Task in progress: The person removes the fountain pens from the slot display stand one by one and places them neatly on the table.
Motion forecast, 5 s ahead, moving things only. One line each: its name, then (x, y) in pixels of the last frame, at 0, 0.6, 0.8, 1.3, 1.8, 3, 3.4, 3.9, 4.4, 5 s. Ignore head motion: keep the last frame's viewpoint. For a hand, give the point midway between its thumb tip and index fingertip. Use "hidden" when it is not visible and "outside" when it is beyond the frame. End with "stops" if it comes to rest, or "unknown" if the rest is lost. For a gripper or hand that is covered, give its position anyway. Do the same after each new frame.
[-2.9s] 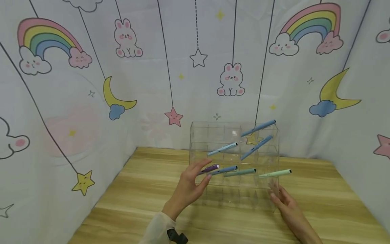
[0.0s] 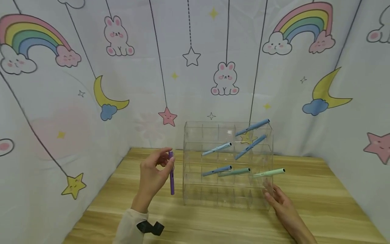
purple fountain pen: (172, 173) (159, 200) (159, 202) (158, 206) (157, 206) hidden (158, 204) stops
left hand: (171, 154) (160, 179) (161, 182) (163, 186) (162, 188) (172, 173) (187, 172) (207, 166) (220, 167) (224, 168)

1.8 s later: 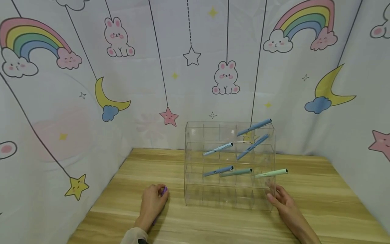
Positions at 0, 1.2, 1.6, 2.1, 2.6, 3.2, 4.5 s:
blue fountain pen: (219, 171) (219, 171) (219, 171) (219, 171) (219, 171) (219, 171) (210, 159)
left hand: (164, 188) (173, 173) (188, 172) (208, 166) (221, 167) (225, 168) (210, 157)

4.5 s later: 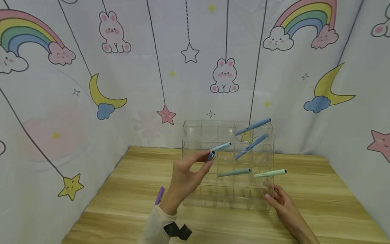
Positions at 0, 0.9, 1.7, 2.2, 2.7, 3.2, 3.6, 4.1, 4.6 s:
blue fountain pen: (208, 159) (182, 166) (160, 180) (148, 199) (150, 204) stops
left hand: (208, 157) (182, 152) (162, 165) (150, 182) (153, 187) (155, 187) stops

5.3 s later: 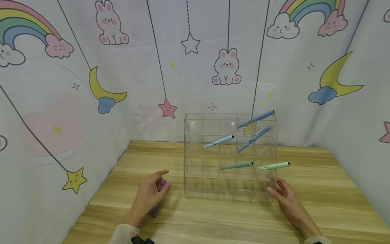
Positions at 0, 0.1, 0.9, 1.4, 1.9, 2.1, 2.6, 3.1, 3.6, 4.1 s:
left hand: (167, 176) (168, 176) (175, 171) (186, 170) (191, 171) (192, 170) (195, 169) (215, 167) (227, 167) (236, 171)

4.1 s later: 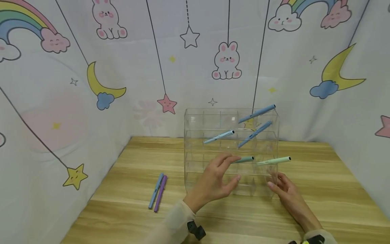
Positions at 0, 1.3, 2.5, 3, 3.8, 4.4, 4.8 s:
gray-green fountain pen: (239, 160) (239, 160) (241, 159) (242, 159) (244, 157) (234, 156) (225, 161)
left hand: (236, 167) (245, 161) (243, 158) (244, 157) (246, 155) (236, 154) (228, 156)

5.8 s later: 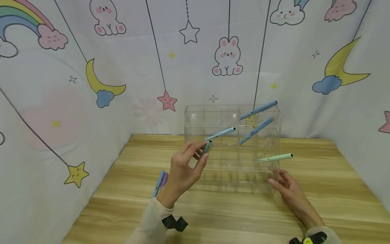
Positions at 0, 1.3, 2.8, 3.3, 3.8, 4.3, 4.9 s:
gray-green fountain pen: (204, 152) (169, 149) (153, 183) (152, 187) stops
left hand: (204, 149) (169, 146) (155, 169) (154, 173) (154, 172) (154, 172) (155, 168)

